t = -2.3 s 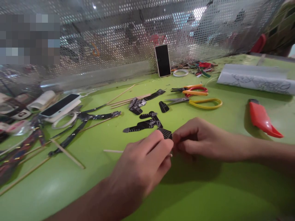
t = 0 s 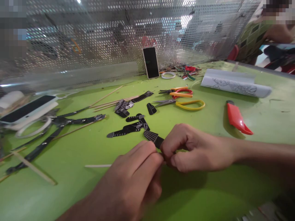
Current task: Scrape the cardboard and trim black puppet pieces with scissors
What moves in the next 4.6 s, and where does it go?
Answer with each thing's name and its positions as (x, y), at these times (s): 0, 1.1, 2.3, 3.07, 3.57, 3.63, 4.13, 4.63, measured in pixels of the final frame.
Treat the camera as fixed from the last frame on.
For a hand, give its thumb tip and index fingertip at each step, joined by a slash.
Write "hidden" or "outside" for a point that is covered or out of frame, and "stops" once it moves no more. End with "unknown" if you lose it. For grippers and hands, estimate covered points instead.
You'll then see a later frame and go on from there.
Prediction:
thin bamboo stick: (102, 166) (102, 166) (96, 174) (96, 177) (98, 175) (97, 175) (87, 178) (91, 173)
left hand: (154, 166)/(163, 176) (154, 168)/(164, 177) (155, 168)/(162, 171) (154, 163)/(161, 167) (153, 161)/(160, 166) (154, 160)/(159, 167) (153, 162)/(160, 171) (150, 172)/(171, 161)
right hand: (174, 164)/(189, 166) (173, 164)/(190, 168) (174, 160)/(186, 159) (171, 157)/(187, 161) (172, 156)/(186, 159) (173, 156)/(186, 158) (168, 156)/(181, 161) (170, 158)/(189, 162)

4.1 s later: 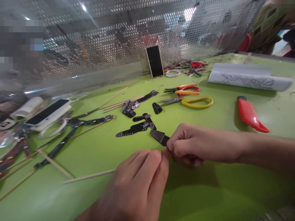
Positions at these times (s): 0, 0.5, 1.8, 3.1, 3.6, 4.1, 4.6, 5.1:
thin bamboo stick: (101, 174) (105, 170) (103, 177) (96, 178) (100, 184) (95, 183) (102, 175) (111, 164)
left hand: (161, 160)/(168, 169) (158, 170)/(179, 160) (161, 166)/(168, 168) (161, 161)/(167, 164) (156, 159)/(164, 169) (162, 167)/(167, 174) (159, 157)/(165, 161) (157, 154)/(168, 160)
right hand: (176, 155)/(189, 160) (178, 156)/(198, 161) (175, 158)/(191, 163) (174, 156)/(188, 161) (173, 155)/(186, 161) (172, 157)/(188, 163) (170, 153)/(184, 158) (171, 152)/(184, 160)

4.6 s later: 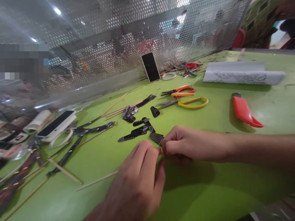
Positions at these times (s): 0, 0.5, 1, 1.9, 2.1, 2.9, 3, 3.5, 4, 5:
thin bamboo stick: (105, 177) (112, 167) (111, 168) (110, 167) (110, 167) (110, 167) (110, 167) (100, 174) (95, 176) (101, 174)
left hand: (156, 158)/(162, 162) (155, 156)/(164, 161) (155, 154)/(162, 159) (158, 152)/(159, 167) (158, 151)/(159, 166) (158, 153)/(158, 171) (157, 154)/(157, 170) (154, 162)/(160, 164) (157, 168)/(163, 155) (153, 164)/(166, 151)
right hand: (166, 153)/(179, 158) (167, 153)/(179, 160) (167, 151)/(177, 159) (168, 152)/(181, 160) (169, 152)/(182, 159) (170, 154)/(181, 161) (170, 154)/(183, 161) (170, 153)/(182, 157) (172, 158)/(184, 157) (168, 153)/(183, 159)

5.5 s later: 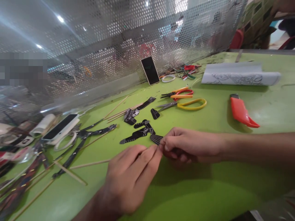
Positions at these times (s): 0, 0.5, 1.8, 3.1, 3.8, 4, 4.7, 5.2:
thin bamboo stick: (98, 163) (106, 162) (111, 160) (111, 157) (115, 158) (112, 157) (108, 156) (111, 157)
left hand: (155, 162)/(164, 149) (156, 157)/(159, 158) (155, 153)/(165, 145) (155, 151)/(160, 150) (157, 156)/(159, 158) (153, 154)/(157, 156) (149, 154)/(154, 157) (151, 156)/(155, 158)
right hand: (166, 153)/(178, 155) (168, 153)/(180, 155) (164, 147)/(177, 154) (166, 149)/(174, 157) (169, 155)/(174, 163) (166, 151)/(168, 159) (160, 150)/(163, 157) (166, 153)/(160, 157)

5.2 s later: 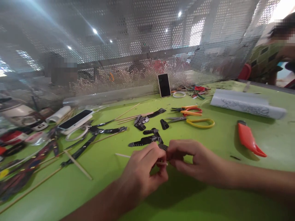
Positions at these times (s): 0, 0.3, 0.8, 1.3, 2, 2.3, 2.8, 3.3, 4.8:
thin bamboo stick: (125, 156) (129, 157) (131, 155) (132, 155) (131, 156) (131, 155) (126, 161) stops
left hand: (160, 162)/(165, 165) (165, 165)/(169, 169) (167, 162)/(175, 167) (169, 161)/(174, 167) (168, 162)/(172, 167) (168, 162)/(173, 167) (167, 164)/(171, 167) (165, 167)/(171, 167) (165, 164)/(170, 164)
right hand: (175, 162)/(170, 166) (178, 167)/(176, 169) (181, 163)/(184, 165) (181, 162)/(183, 165) (181, 162)/(182, 165) (179, 164)/(182, 165) (183, 163)/(186, 165) (181, 162)/(184, 167) (180, 161)/(182, 166)

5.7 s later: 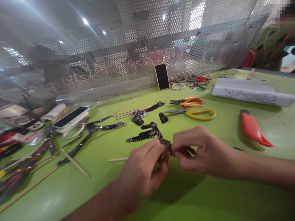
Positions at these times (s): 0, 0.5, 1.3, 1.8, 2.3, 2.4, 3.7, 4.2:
left hand: (165, 157)/(169, 160) (167, 159)/(172, 164) (168, 160)/(173, 165) (168, 160)/(173, 166) (167, 161)/(172, 166) (168, 161)/(171, 165) (168, 161)/(170, 168) (168, 160)/(172, 168)
right hand: (183, 154)/(182, 161) (181, 152)/(180, 161) (180, 154)/(180, 163) (180, 155)/(181, 164) (182, 154)/(182, 165) (182, 153)/(186, 167) (184, 154)/(189, 165) (182, 158)/(182, 164)

